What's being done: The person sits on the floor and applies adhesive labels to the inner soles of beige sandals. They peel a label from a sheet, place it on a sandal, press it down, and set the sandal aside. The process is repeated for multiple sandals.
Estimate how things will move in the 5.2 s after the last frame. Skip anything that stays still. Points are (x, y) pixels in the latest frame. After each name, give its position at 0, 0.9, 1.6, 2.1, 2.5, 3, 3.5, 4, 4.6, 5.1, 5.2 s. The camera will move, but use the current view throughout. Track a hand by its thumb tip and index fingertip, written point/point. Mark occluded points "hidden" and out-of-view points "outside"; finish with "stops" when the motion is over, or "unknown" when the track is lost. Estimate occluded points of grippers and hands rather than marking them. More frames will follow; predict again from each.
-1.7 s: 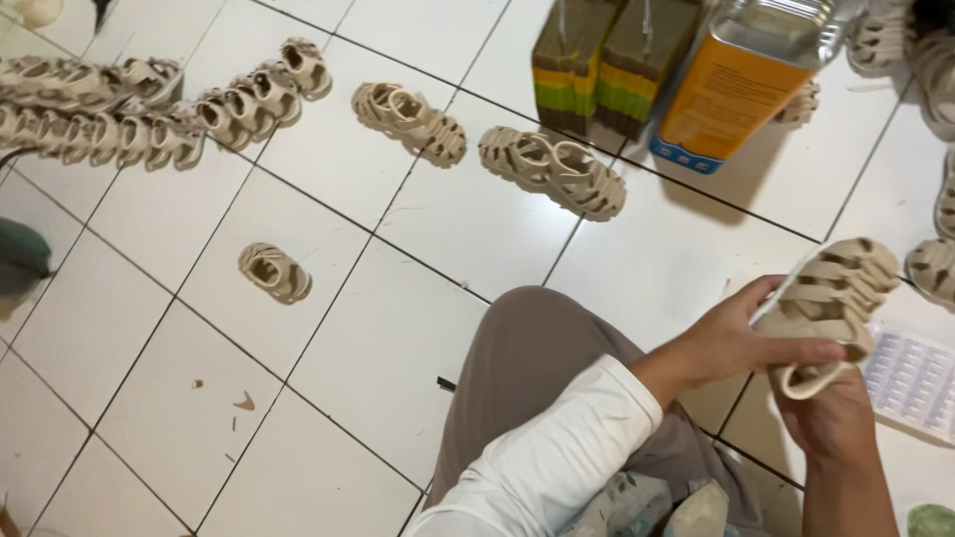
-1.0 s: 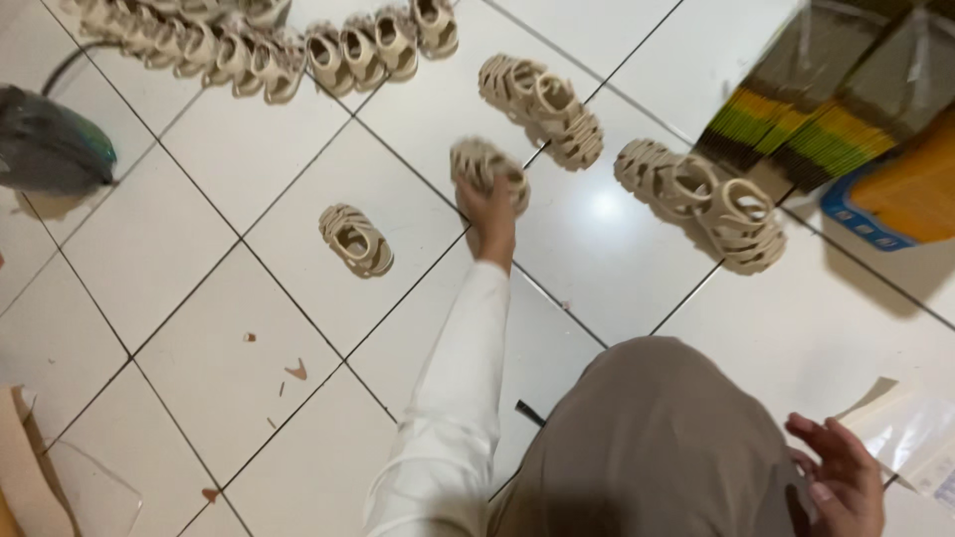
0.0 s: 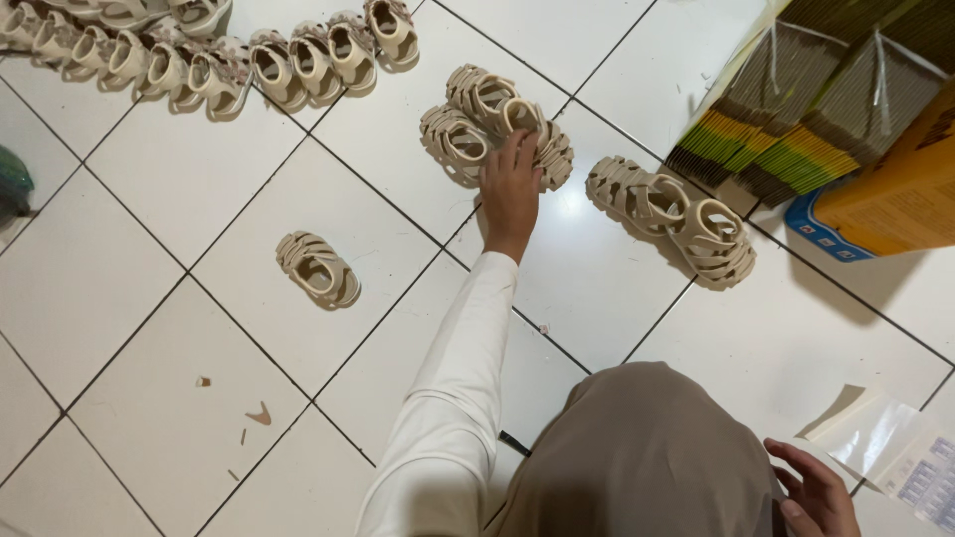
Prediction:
beige sandal: hidden hidden hidden outside outside outside outside (912, 377) (949, 417) outside outside
label sheet: (892, 453) (892, 453) (892, 453) (892, 453) (892, 453) (892, 453) (892, 453) outside (930, 495) outside outside
left hand: (542, 172)/(534, 133) (497, 175)/(454, 137) (557, 206)/(566, 178) (896, 334)/(923, 296) outside outside outside (848, 340)/(875, 348) (874, 360)/(923, 389) (906, 412)/(930, 446) (913, 422)/(921, 447)
right hand: (774, 482)/(783, 431) (775, 492)/(780, 452) (757, 485)/(761, 443) outside outside outside outside (919, 486)/(913, 474) (851, 499)/(871, 493) outside outside

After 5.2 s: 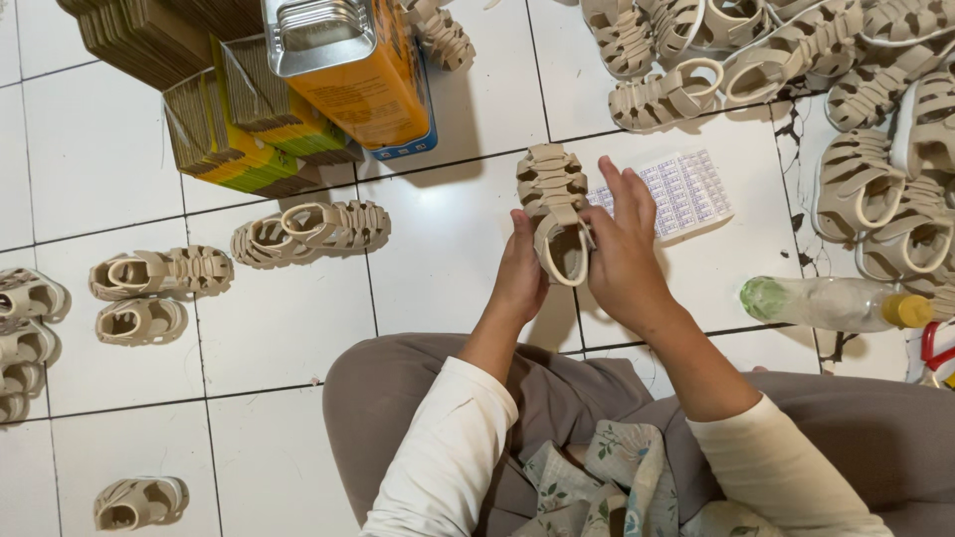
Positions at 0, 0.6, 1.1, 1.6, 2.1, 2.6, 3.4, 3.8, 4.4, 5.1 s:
beige sandal: (554, 212) (554, 214) (543, 209) (556, 203) (558, 191) (564, 192) (528, 173) (244, 257) (205, 405) (276, 464)
left hand: (512, 210)/(566, 205) (513, 211)/(564, 202) (495, 209)/(557, 199) (519, 193)/(562, 185) (524, 177)/(566, 172) (529, 180)/(572, 177) (500, 172)/(518, 160) (315, 253)/(164, 282) (244, 375)/(173, 422) (210, 474)/(160, 501)
right hand: (597, 240)/(577, 213) (573, 241)/(576, 208) (601, 248)/(559, 219) (587, 240)/(569, 239) (582, 236)/(556, 210) (588, 238)/(560, 213) (595, 218)/(581, 169) (582, 239)/(563, 193) (576, 250)/(556, 219) (531, 262)/(518, 238)

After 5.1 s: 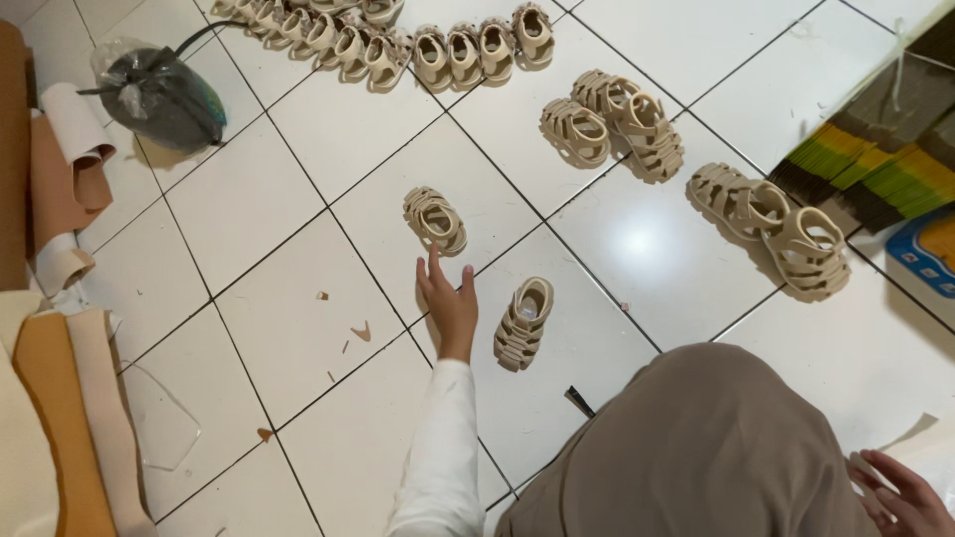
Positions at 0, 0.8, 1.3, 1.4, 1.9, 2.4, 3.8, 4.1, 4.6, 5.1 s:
beige sandal: (522, 324) (522, 324) (477, 276) (472, 270) (467, 258) (464, 264) hidden hidden hidden (566, 319)
beige sandal: outside outside outside outside outside outside outside outside outside (952, 449)
left hand: (471, 268)/(435, 245) (522, 308)/(493, 269) (518, 300)/(465, 274) (514, 292)/(461, 267) (512, 275)/(455, 256) (478, 246)/(436, 234) outside outside outside outside
right hand: (868, 468)/(868, 435) (862, 464)/(863, 432) (877, 481)/(879, 448) (878, 481)/(881, 449) (883, 487)/(881, 456) (878, 486)/(880, 455) outside outside outside outside

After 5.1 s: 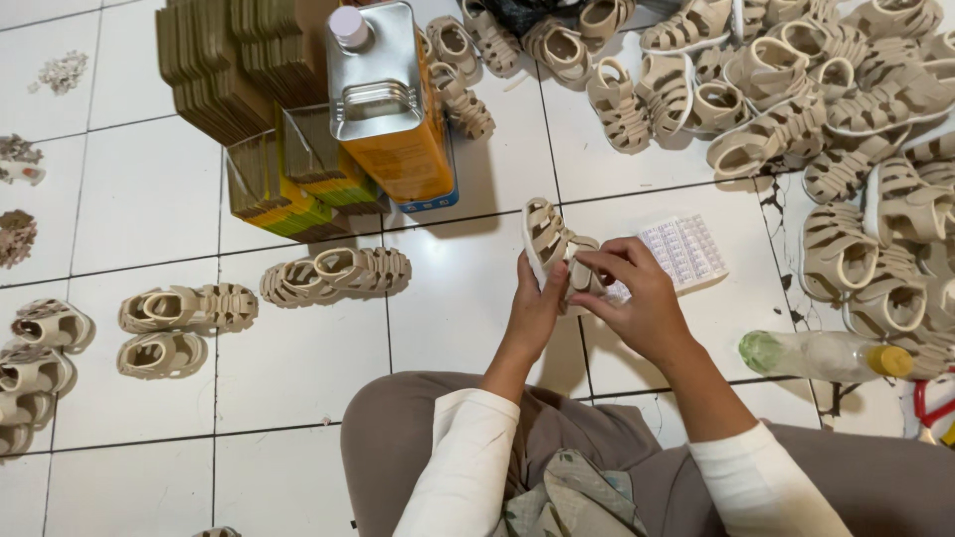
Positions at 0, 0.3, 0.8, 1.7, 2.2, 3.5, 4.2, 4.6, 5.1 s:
beige sandal: (558, 251) (566, 252) (553, 253) (551, 238) (523, 230) (540, 251) (546, 255) (542, 256) (549, 260)
label sheet: (664, 258) (664, 258) (664, 258) (664, 258) (635, 265) (653, 264) (661, 272) (645, 263) (645, 263)
left hand: (560, 262)/(542, 244) (572, 271)/(546, 243) (555, 266)/(529, 245) (573, 275)/(516, 231) (553, 263)/(497, 228) (513, 259)/(551, 257) (516, 264)/(558, 264) (495, 258)/(546, 242) (502, 260)/(558, 247)
right hand: (580, 297)/(587, 257) (605, 262)/(605, 259) (585, 280)/(593, 268) (611, 263)/(624, 237) (642, 271)/(640, 254) (602, 265)/(602, 256) (597, 257)/(611, 250) (612, 240)/(606, 228) (570, 279)/(566, 259)

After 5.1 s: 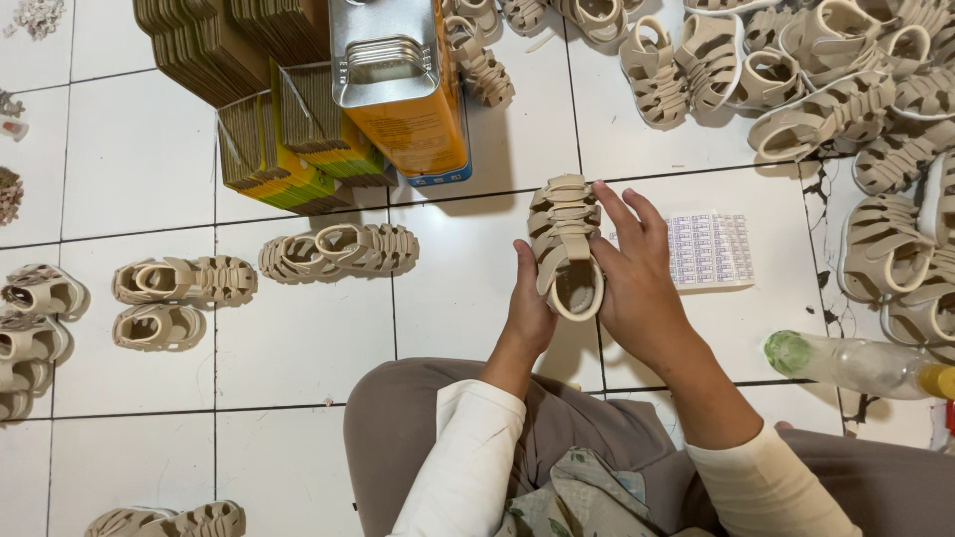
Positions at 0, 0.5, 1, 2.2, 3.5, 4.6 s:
beige sandal: (567, 245) (566, 245) (555, 242) (391, 230) (311, 295) (308, 307)
bunch of beige sandals: (479, 52) (479, 52) (479, 52) (479, 52) (479, 52) (460, 9)
left hand: (515, 242)/(576, 228) (515, 243)/(576, 230) (503, 241)/(569, 236) (370, 252)/(390, 226) (319, 287)/(277, 285) (480, 234)/(490, 229)
right hand: (590, 267)/(587, 246) (583, 271)/(583, 242) (594, 264)/(562, 250) (621, 286)/(610, 245) (586, 286)/(574, 275) (475, 54)/(433, 19)

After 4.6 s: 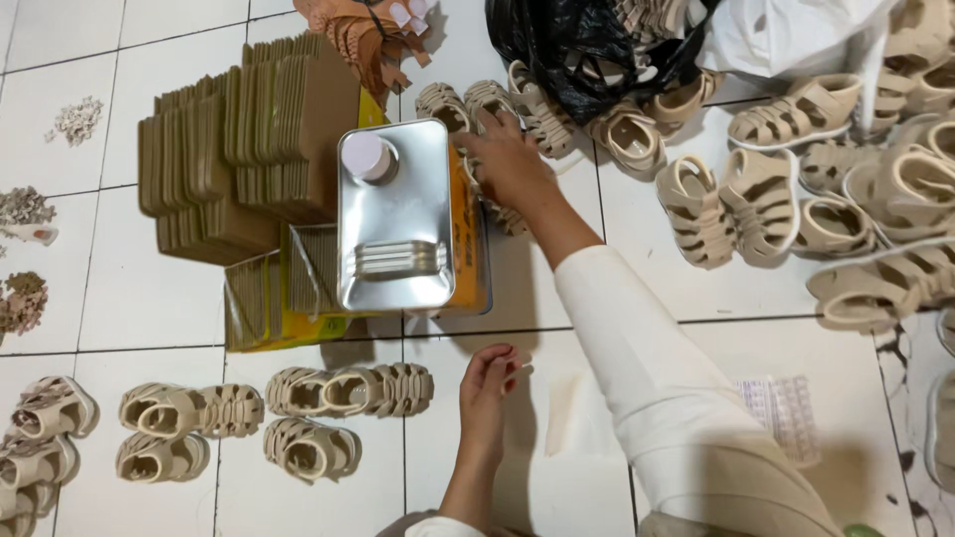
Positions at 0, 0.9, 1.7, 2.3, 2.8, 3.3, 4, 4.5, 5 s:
label sheet: (739, 418) (739, 418) (739, 418) (739, 418) (739, 418) (739, 418) (739, 418) (739, 418) (705, 389)
bunch of beige sandals: (480, 142) (629, 305) (653, 301) stops
beige sandal: (540, 109) (540, 109) (538, 106) (589, 242) (716, 503) outside (733, 533) (572, 392) (563, 388)
beige sandal: (628, 137) (628, 137) (615, 131) (620, 184) (642, 208) stops
left hand: (499, 360)/(510, 352) (501, 340)/(511, 332) (525, 346)/(536, 339) (534, 336)/(544, 329) (541, 414)/(562, 431) unknown
right hand: (497, 171)/(454, 137) (645, 311)/(625, 286) (548, 152)/(542, 88) (625, 245)/(610, 223) outside/(730, 491) outside outside/(759, 531) (687, 425)/(678, 400) (668, 413)/(664, 384)

